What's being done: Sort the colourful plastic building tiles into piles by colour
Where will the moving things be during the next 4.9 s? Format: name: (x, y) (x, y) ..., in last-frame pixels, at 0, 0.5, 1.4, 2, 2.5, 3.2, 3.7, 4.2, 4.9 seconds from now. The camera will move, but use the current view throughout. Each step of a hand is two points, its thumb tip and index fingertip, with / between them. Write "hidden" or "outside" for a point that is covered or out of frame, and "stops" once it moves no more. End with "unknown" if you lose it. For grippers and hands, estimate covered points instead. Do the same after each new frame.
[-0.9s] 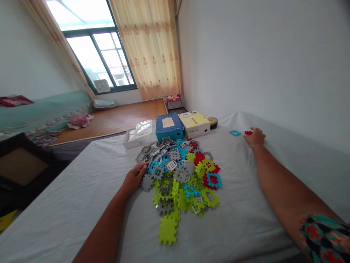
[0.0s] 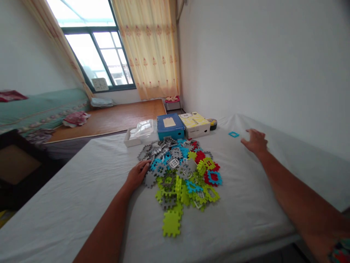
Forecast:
grey square frame tile: hidden (193, 144) (209, 139) (209, 139) (210, 139) stops
grey perforated tile: hidden hidden hidden hidden hidden (196, 143) (197, 140) (197, 141) (217, 138)
left hand: (149, 164)/(152, 162) (149, 165)/(152, 163) (150, 164)/(152, 163) (150, 164)/(152, 162) (149, 165)/(152, 163) (149, 165)/(152, 162) (149, 165)/(151, 163) (149, 165)/(152, 163) (139, 161)/(140, 159)
right hand: (240, 140)/(244, 133) (194, 145)/(192, 141) (208, 142)/(211, 138) (228, 136)/(232, 136) (210, 141)/(209, 138) (196, 148)/(194, 142) (195, 147)/(193, 139) (193, 149)/(190, 142) (217, 133)/(218, 134)

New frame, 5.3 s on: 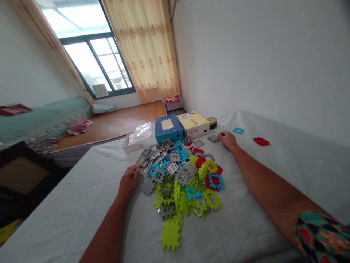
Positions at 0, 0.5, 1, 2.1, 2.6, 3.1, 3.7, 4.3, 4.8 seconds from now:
grey solid tile: (199, 143) (199, 143) (199, 143) (197, 144) (190, 146) (225, 135) hidden hidden hidden
grey toothed tile: (208, 157) (208, 157) (208, 157) (208, 157) (208, 157) (208, 157) (208, 157) (211, 149) (223, 136)
right hand: (218, 135)/(218, 135) (208, 141)/(208, 136) (203, 144)/(202, 142) (198, 144)/(195, 141) (194, 144)/(193, 141) (228, 134)/(229, 133) (208, 142)/(207, 140) (213, 147)/(213, 145) (227, 135)/(226, 135)

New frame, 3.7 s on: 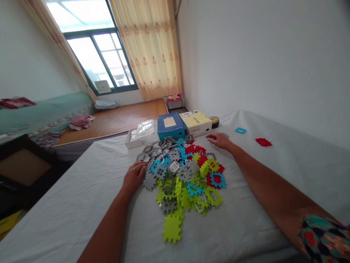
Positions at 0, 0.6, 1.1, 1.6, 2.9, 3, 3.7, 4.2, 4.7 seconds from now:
grey toothed tile: (211, 156) (213, 148) (225, 135) (223, 136) (223, 136) (223, 136) (223, 136) (223, 136) hidden
grey rounded gear tile: (189, 170) (189, 170) (189, 170) (189, 170) (197, 173) (198, 173) (197, 170) (228, 132) (223, 134)
right hand: (210, 140)/(208, 138) (215, 146)/(215, 143) (229, 134)/(228, 134) (199, 156)/(195, 153) (200, 176)/(191, 171) (200, 176)/(194, 172) (202, 168)/(198, 166) (229, 129)/(232, 130) (227, 132)/(227, 133)

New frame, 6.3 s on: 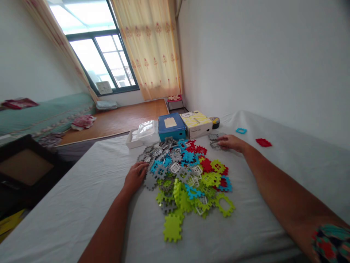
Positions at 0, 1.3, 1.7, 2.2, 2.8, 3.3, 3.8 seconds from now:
grey gear tile: hidden hidden (184, 164) (194, 142) (216, 141) stops
right hand: (217, 144)/(217, 141) (190, 169)/(184, 163) (190, 169)/(184, 161) (199, 144)/(199, 143) (220, 141)/(220, 140) (213, 146)/(214, 144) (192, 178)/(188, 173)

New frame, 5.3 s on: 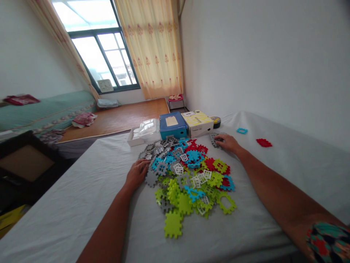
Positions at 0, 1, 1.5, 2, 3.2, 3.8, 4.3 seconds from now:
grey toothed tile: (183, 180) (183, 179) (203, 143) (226, 141) (224, 144) hidden hidden
light grey lattice tile: hidden hidden hidden hidden (178, 169) (185, 169) (192, 147)
right hand: (216, 142)/(214, 139) (186, 186)/(182, 177) (206, 141)/(207, 140) (229, 140)/(232, 140) (182, 173)/(174, 163) (191, 173)/(185, 169) (197, 146)/(195, 145)

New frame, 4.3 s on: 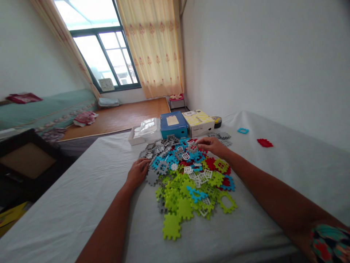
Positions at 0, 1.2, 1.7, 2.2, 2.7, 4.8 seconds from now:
light grey lattice tile: (192, 146) (221, 139) hidden hidden hidden hidden
small grey tile: hidden hidden (180, 155) (180, 156) (225, 137) hidden
right hand: (198, 146)/(196, 145) (225, 146)/(226, 142) (183, 156)/(179, 152) (181, 157)/(179, 156) (227, 135)/(230, 136) unknown

